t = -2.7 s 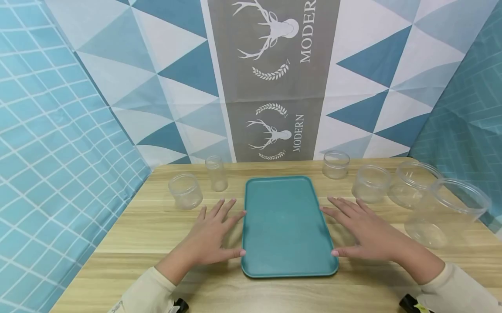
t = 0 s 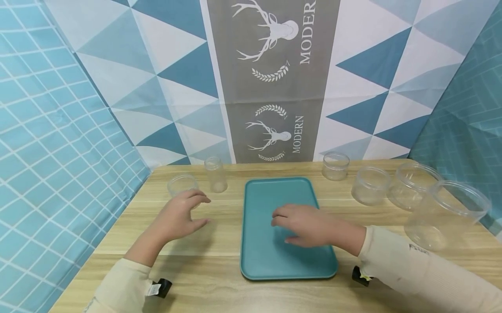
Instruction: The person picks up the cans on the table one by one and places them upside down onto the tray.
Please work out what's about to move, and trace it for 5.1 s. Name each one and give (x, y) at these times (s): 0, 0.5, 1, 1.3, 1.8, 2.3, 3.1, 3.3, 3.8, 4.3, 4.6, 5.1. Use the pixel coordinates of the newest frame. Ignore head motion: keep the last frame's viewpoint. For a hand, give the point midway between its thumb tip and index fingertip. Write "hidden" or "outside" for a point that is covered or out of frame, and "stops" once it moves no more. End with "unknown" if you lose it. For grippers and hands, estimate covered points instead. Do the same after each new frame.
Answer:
left hand: (203, 213) (197, 207) (189, 204) (185, 202) (181, 197) (183, 191) (188, 185) (188, 183) (187, 183) (189, 184) (192, 183) (194, 184)
right hand: (275, 236) (268, 234) (259, 232) (252, 234) (246, 231) (238, 229) (226, 226) (223, 224) (218, 218) (214, 216) (212, 211) (211, 207)

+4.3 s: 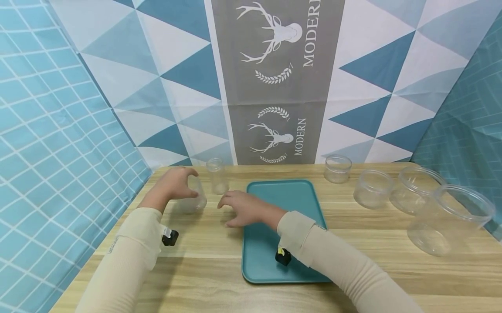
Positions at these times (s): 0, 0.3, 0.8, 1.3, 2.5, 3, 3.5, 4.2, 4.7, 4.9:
medium clear plastic can: (191, 194) (194, 195) (195, 196) (200, 194) (216, 196) (225, 194) (229, 190) (236, 184) (251, 183) (256, 185)
left hand: (191, 185) (193, 185) (195, 185) (198, 186) (214, 192) (220, 189) (221, 183) (221, 179) (221, 182) (225, 187)
right hand: (216, 218) (213, 213) (213, 209) (218, 203) (227, 189) (226, 186) (231, 180) (243, 175) (258, 173) (264, 174)

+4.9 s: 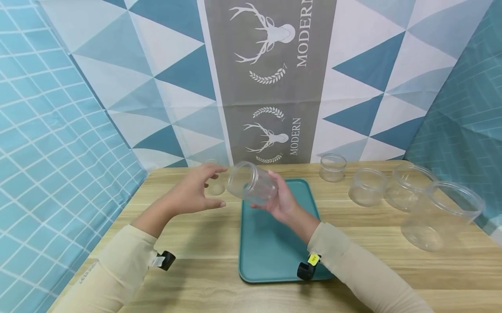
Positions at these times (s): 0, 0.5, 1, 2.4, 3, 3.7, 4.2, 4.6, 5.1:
medium clear plastic can: (252, 184) (269, 184) (282, 186) (303, 193) (305, 190) (303, 185) (300, 187) (297, 189) (296, 189)
left hand: (221, 187) (225, 192) (226, 194) (233, 219) (238, 228) stops
right hand: (259, 174) (275, 172) (288, 173) (309, 176) (306, 171) (302, 166) (294, 173) (287, 180) (282, 182)

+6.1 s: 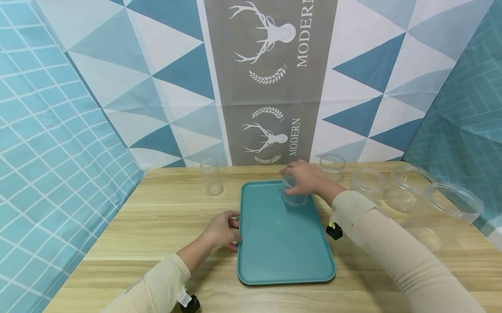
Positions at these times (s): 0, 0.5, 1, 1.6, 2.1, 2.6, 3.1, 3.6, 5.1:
left hand: (236, 228) (236, 228) (236, 228) (235, 228) (235, 228) (237, 231) (243, 227) (260, 231) (306, 243)
right hand: (279, 183) (279, 181) (279, 180) (279, 177) (286, 178) (293, 185) (309, 197) (335, 205) (427, 199)

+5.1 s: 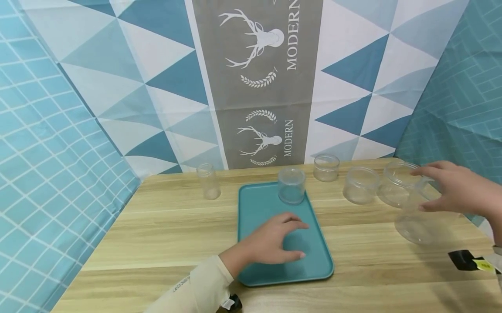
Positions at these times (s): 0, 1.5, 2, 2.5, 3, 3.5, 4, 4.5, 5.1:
large tall clear plastic can: (431, 212) (427, 213) (415, 214) (402, 215) (386, 213) (372, 202) (360, 203) (350, 207) (335, 207)
left hand: (303, 242) (331, 238) (337, 238) (335, 229) (331, 223) (324, 217) (315, 205) (312, 201) (298, 196)
right hand: (418, 193) (423, 201) (414, 201) (403, 202) (386, 203) (375, 201) (365, 202) (355, 210) (342, 209)

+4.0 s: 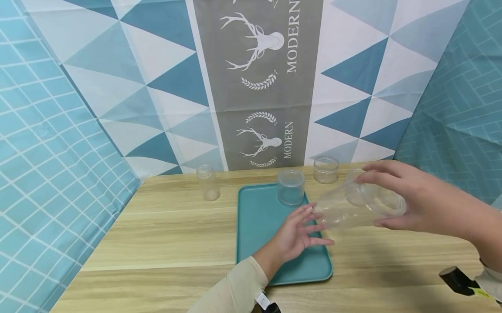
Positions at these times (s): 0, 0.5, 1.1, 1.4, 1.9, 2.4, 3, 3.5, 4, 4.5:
large tall clear plastic can: (358, 204) (349, 208) (333, 207) (321, 205) (301, 201) (281, 201) (263, 199) (250, 196) (242, 193) (241, 190)
left hand: (314, 207) (311, 203) (297, 197) (287, 197) (267, 195) (247, 195) (229, 191) (219, 186) (213, 181) (214, 175)
right hand: (363, 204) (353, 211) (341, 211) (340, 207) (343, 202) (331, 201) (329, 211) (323, 218) (316, 220) (313, 220)

